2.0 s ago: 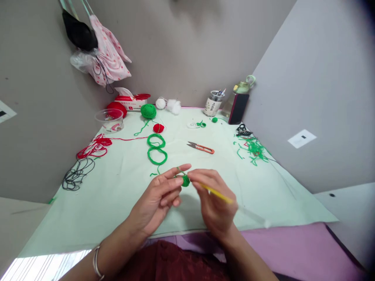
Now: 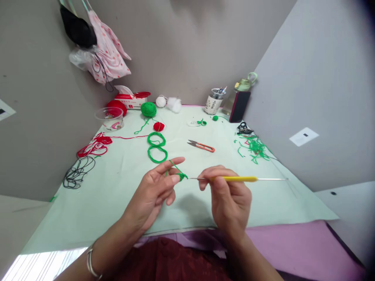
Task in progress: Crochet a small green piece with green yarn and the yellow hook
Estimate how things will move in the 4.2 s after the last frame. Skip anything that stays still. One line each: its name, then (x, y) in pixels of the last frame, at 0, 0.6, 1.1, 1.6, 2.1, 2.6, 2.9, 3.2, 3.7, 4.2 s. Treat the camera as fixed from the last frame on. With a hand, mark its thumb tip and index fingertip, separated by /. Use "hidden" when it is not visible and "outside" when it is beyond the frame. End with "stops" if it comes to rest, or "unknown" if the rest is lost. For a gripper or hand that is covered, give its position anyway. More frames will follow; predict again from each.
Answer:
yellow-handled crochet hook: (236, 179) (230, 175) (234, 185) (218, 199) (223, 171) (230, 181) (221, 211) (233, 179) (231, 186) (224, 170)
right hand: (211, 177)/(200, 178) (210, 174)/(198, 177) (207, 180)/(195, 179) (196, 183)/(187, 179) (209, 170)/(198, 175) (207, 179)/(195, 179) (193, 191)/(181, 185) (207, 176)/(196, 177) (201, 178)/(193, 175) (208, 171)/(196, 176)

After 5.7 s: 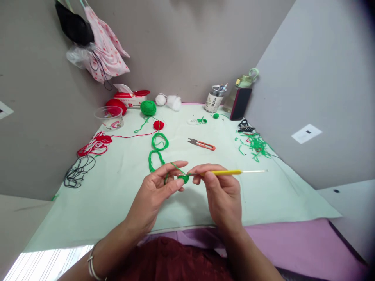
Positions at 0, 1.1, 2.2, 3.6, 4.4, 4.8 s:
yellow-handled crochet hook: (226, 173) (204, 220) (213, 198) (225, 179) (223, 167) (222, 204)
right hand: (203, 171)/(193, 172) (191, 189)/(179, 183) (191, 180)/(182, 177) (203, 176)/(192, 177) (207, 167)/(196, 172) (195, 188)/(184, 184)

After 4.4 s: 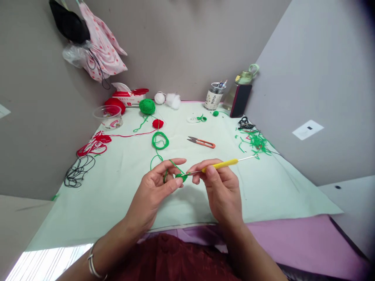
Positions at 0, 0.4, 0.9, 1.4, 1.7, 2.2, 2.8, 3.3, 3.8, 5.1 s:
yellow-handled crochet hook: (223, 165) (222, 202) (227, 172) (233, 176) (225, 170) (222, 203) (227, 175) (224, 176) (231, 173) (204, 212)
right hand: (207, 165)/(196, 170) (195, 186)/(183, 182) (205, 170)/(194, 173) (205, 173)/(195, 173) (204, 169)/(194, 170) (194, 187)/(182, 183) (205, 171)/(195, 174) (201, 171)/(191, 172) (209, 172)/(197, 174) (192, 183)/(181, 179)

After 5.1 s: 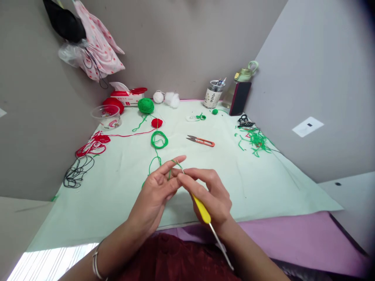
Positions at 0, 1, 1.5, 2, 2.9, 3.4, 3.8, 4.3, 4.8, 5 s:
yellow-handled crochet hook: (203, 211) (207, 216) (224, 185) (223, 172) (206, 212) (207, 204) (221, 175) (229, 178) (231, 173) (225, 181)
right hand: (190, 182)/(180, 178) (191, 189)/(178, 182) (194, 178)/(184, 175) (200, 168)/(191, 170) (195, 184)/(182, 181) (191, 180)/(181, 176) (200, 169)/(191, 171) (204, 175)/(192, 175) (208, 172)/(197, 173) (196, 176)/(186, 174)

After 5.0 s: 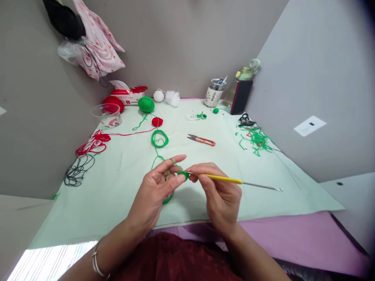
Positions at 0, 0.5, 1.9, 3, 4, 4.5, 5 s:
yellow-handled crochet hook: (225, 180) (222, 175) (229, 168) (233, 172) (232, 184) (227, 190) (224, 172)
right hand: (196, 175)/(186, 173) (200, 169)/(191, 170) (209, 167)/(199, 170) (203, 169)/(196, 167) (204, 179)/(191, 177) (198, 179)/(188, 175) (204, 169)/(192, 171)

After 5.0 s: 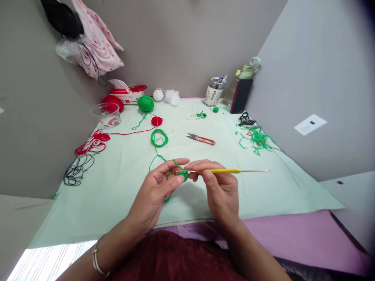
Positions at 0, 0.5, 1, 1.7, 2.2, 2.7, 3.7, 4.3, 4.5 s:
yellow-handled crochet hook: (224, 171) (233, 178) (236, 193) (232, 172) (235, 172) (227, 164) (212, 201) (226, 165) (230, 179)
right hand: (204, 168)/(193, 170) (206, 175)/(194, 174) (204, 183)/(193, 180) (208, 169)/(198, 172) (205, 169)/(195, 168) (209, 165)/(197, 169) (195, 179)/(185, 174) (207, 166)/(197, 170) (203, 176)/(190, 175)

